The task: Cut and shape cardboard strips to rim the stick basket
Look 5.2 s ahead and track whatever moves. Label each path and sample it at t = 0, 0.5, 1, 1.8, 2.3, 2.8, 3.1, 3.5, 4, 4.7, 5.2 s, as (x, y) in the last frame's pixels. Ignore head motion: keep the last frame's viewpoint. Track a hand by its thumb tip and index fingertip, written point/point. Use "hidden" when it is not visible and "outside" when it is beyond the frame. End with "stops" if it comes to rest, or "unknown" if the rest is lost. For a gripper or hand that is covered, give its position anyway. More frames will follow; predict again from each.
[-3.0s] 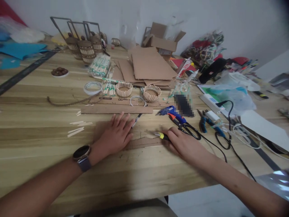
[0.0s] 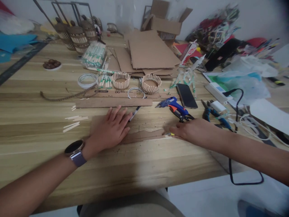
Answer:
yellow and black utility knife: (171, 134) (177, 134) (165, 139) (128, 140) hidden hidden hidden hidden hidden (150, 137) (130, 138)
cardboard piece with narrow arm: (130, 136) (130, 135) (123, 136) (121, 141) (118, 143) (119, 144) (120, 143) (123, 141) (124, 140) (129, 137) (122, 140)
left hand: (128, 127)/(131, 115) (127, 125)/(131, 113) (119, 129)/(124, 116) (129, 124)/(130, 111) (128, 124)/(130, 111) (128, 127)/(130, 112) (128, 126)/(131, 113) (129, 126)/(131, 113) (129, 127)/(132, 114) (129, 127)/(131, 114) (126, 123)/(128, 112)
right hand: (177, 131)/(170, 131) (179, 135)/(176, 132) (164, 140)/(163, 137) (135, 138)/(131, 137) (135, 134)/(129, 137) (134, 134)/(129, 139) (137, 135)/(130, 137) (141, 135)/(133, 137) (144, 134)/(135, 137) (157, 132)/(147, 132) (134, 138)/(132, 136)

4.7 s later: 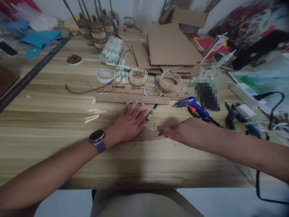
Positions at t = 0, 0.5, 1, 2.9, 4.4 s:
yellow and black utility knife: (166, 136) (146, 136) (144, 136) (164, 125) (154, 134)
cardboard piece with narrow arm: (144, 134) (137, 136) (136, 137) (125, 133) (149, 152)
left hand: (144, 124)/(147, 112) (142, 120)/(145, 109) (142, 120)/(145, 109) (112, 134)/(107, 123) (140, 120)/(145, 111)
right hand: (174, 132)/(163, 131) (150, 135)/(147, 133) (151, 134)/(146, 133) (162, 127)/(159, 125) (160, 137)/(158, 136)

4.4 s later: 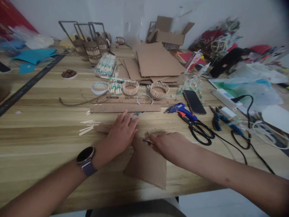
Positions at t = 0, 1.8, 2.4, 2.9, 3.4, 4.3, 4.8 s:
yellow and black utility knife: (149, 141) (141, 140) (143, 141) (144, 141) (145, 142) (151, 144) (153, 145)
cardboard piece with narrow arm: (144, 160) (136, 159) stops
right hand: (155, 143)/(153, 142) (151, 140)/(142, 137) unknown

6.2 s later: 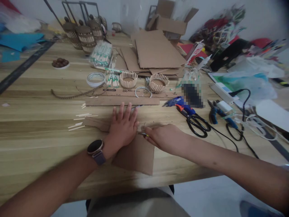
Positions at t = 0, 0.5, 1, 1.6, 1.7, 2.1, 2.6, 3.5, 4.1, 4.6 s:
yellow and black utility knife: (146, 136) (142, 134) (144, 135) (146, 136) (144, 134) (142, 134) (163, 141) (171, 143) (188, 135) (185, 141)
cardboard piece with narrow arm: (135, 152) (135, 152) (136, 152) (135, 153) (135, 153) (136, 153) (136, 152) (134, 141) (150, 152) (143, 144)
left hand: (136, 122)/(137, 109) (137, 122)/(137, 109) (136, 121)/(136, 109) (136, 121)/(135, 108) (137, 121)/(135, 108) (136, 121)/(134, 108) (136, 121)/(134, 108) (149, 164)/(150, 136) (132, 182)/(160, 177) (123, 147)/(133, 155)

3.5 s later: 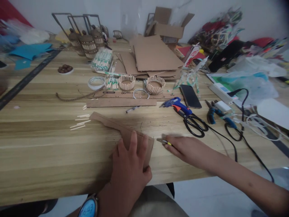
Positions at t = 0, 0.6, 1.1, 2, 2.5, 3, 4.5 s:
yellow and black utility knife: (168, 143) (185, 134) (181, 139) (138, 149) (130, 149) (143, 147) (148, 141)
cardboard piece with narrow arm: (131, 140) (146, 151) (139, 144) (130, 139) (130, 136) (130, 137) (118, 130)
left hand: (146, 163)/(146, 135) (127, 179)/(154, 174) (121, 145)/(130, 154) (128, 155)/(135, 134) (130, 157)/(139, 138) (129, 156)/(139, 139) (139, 152)/(144, 136)
right hand: (166, 144)/(164, 143) (179, 135)/(180, 139) (175, 141)/(174, 142) (141, 150)/(142, 147) (147, 149)/(141, 149) (160, 146)/(149, 144) (159, 141)/(151, 140)

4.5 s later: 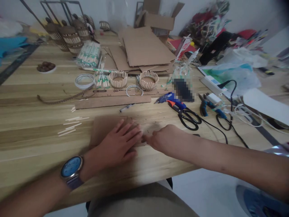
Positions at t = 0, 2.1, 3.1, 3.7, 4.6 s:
yellow and black utility knife: (144, 140) (166, 124) hidden (177, 125) (177, 125)
cardboard piece with narrow arm: (113, 131) (120, 133) (105, 170) (112, 160) (115, 162)
left hand: (136, 151)/(141, 135) (133, 145)/(139, 130) (101, 147)/(102, 152) (107, 140)/(111, 143) unknown
right hand: (156, 138)/(148, 137) (167, 127)/(166, 124) (148, 144)/(152, 154) (134, 141)/(133, 143) (135, 141)/(136, 145)

